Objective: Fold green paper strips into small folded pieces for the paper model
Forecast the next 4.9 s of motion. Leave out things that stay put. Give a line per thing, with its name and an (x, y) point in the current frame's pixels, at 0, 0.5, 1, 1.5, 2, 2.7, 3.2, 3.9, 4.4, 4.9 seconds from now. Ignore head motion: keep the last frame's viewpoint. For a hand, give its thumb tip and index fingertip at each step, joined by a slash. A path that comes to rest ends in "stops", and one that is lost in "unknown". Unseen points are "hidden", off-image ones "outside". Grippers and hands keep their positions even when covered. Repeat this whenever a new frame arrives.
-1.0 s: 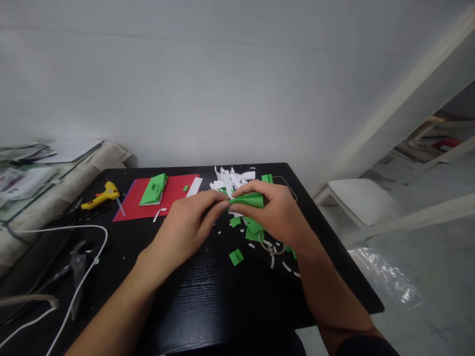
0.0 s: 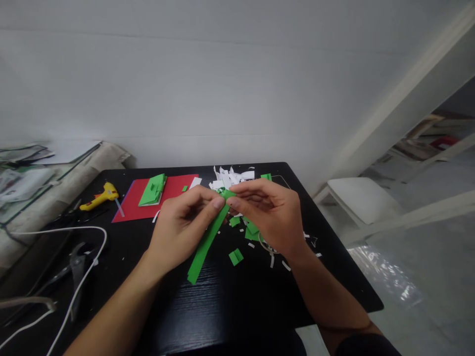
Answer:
green paper strip: (209, 237) (207, 245) (199, 250) (191, 252) (188, 256) (204, 241) (228, 208) (232, 204) (232, 203) (239, 192)
right hand: (227, 204)/(229, 190) (226, 210)/(228, 194) (226, 212)/(227, 198) (225, 213)/(226, 200) (224, 214)/(227, 200) (230, 195)/(234, 194) (237, 186)/(239, 191) (232, 195)/(239, 176) (230, 197)/(238, 176) (228, 198)/(239, 176)

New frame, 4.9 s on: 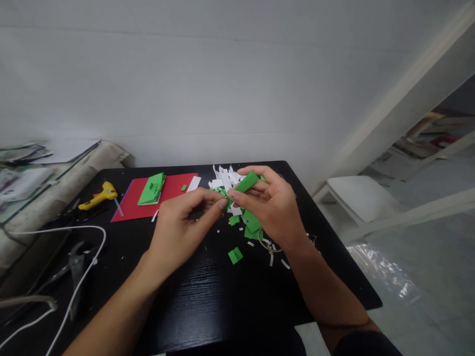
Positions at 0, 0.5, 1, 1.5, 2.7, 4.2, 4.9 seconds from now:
green paper strip: (237, 191) (241, 187) (231, 199) (231, 199) (239, 189) stops
right hand: (227, 196)/(238, 175) (230, 191)/(241, 174) (230, 195)/(241, 174) (245, 178)/(261, 163) (226, 199)/(240, 175) (224, 195)/(227, 192) (222, 196)/(226, 196)

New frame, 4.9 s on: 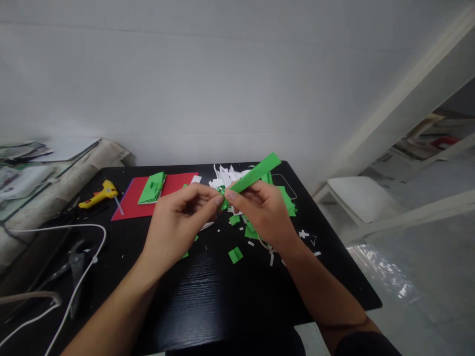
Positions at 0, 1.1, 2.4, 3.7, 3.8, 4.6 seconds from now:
green paper strip: (238, 186) (248, 181) (250, 186) (251, 186) (240, 185) (246, 181)
left hand: (221, 200)/(222, 199) (219, 196)/(222, 197) (221, 199)/(224, 202) (211, 197)/(212, 203) (205, 196)/(207, 202) (172, 184)/(172, 188)
right hand: (222, 196)/(226, 195) (234, 184)/(236, 185) (223, 195)/(227, 201) (237, 184)/(239, 188) (250, 176)/(251, 178) (272, 162)/(273, 165)

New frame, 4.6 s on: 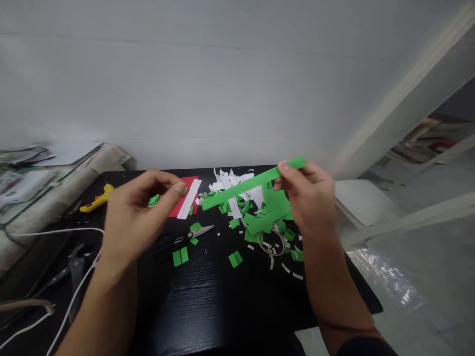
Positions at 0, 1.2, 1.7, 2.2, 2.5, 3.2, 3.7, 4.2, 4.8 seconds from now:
green paper strip: (252, 183) (238, 189) (233, 189) (231, 198) (228, 199) (232, 221) (230, 208) (227, 204) (225, 191)
left hand: (181, 185)/(181, 189) (237, 207)/(231, 201) (235, 206)/(230, 190) (233, 203)/(229, 206) (231, 197)/(228, 199) (216, 193)/(230, 195) (221, 189)/(222, 189) (223, 191)/(216, 187) (220, 191)/(211, 178)
right hand: (278, 164)/(279, 167) (232, 202)/(236, 186) (229, 201)/(239, 187) (231, 197)/(241, 195) (229, 210)/(231, 198) (241, 189)/(233, 189) (226, 205)/(233, 207) (226, 210)/(229, 199) (233, 199)/(238, 183)

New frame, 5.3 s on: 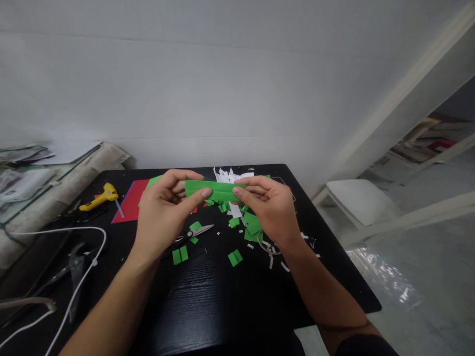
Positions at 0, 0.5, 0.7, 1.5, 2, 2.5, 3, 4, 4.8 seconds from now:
green paper strip: (216, 191) (216, 192) (216, 192) (217, 192) (220, 190) (220, 188) (223, 182) (237, 216) (238, 216)
left hand: (210, 191)/(201, 179) (208, 186)/(207, 187) (209, 187)/(208, 186) (208, 187)/(205, 186) (199, 183)/(201, 186) (193, 180)/(203, 181) (201, 185)/(201, 190) (221, 204)/(224, 201) (217, 200)/(218, 200)
right hand: (231, 192)/(233, 184) (231, 192)/(233, 185) (231, 191)/(232, 184) (232, 188)/(234, 184) (240, 183)/(241, 181) (242, 181)/(243, 179) (245, 177)/(247, 176) (222, 211)/(222, 208) (221, 211)/(221, 205)

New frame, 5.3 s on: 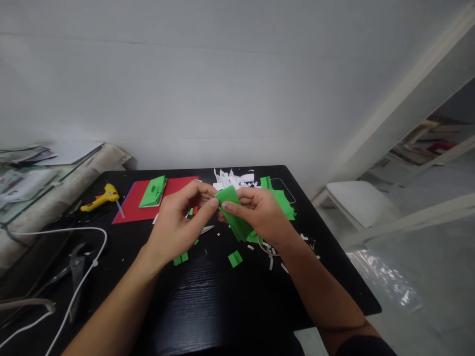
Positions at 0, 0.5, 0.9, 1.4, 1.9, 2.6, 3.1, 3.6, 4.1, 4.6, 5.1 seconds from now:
green paper strip: (235, 215) (231, 211) (247, 191) (229, 193) (225, 191) (227, 192) (220, 225) (215, 282) (211, 334) (217, 322) (223, 325)
left hand: (219, 200)/(219, 200) (214, 194)/(214, 204) (237, 215)/(233, 204) (213, 193)/(211, 182) (201, 186)/(202, 188) (204, 187)/(202, 187) (198, 226)/(199, 225) (199, 282)/(200, 285) (223, 299)/(222, 308) (222, 287)/(220, 298) (223, 287)/(221, 296)
right hand: (219, 209)/(220, 203) (218, 213)/(217, 205) (237, 184)/(241, 178) (241, 182)/(243, 182) (245, 179)/(245, 183) (247, 179)/(246, 182) (243, 224)/(242, 225) (228, 276)/(231, 274) (220, 307)/(221, 312) (224, 295)/(225, 298) (232, 295)/(233, 299)

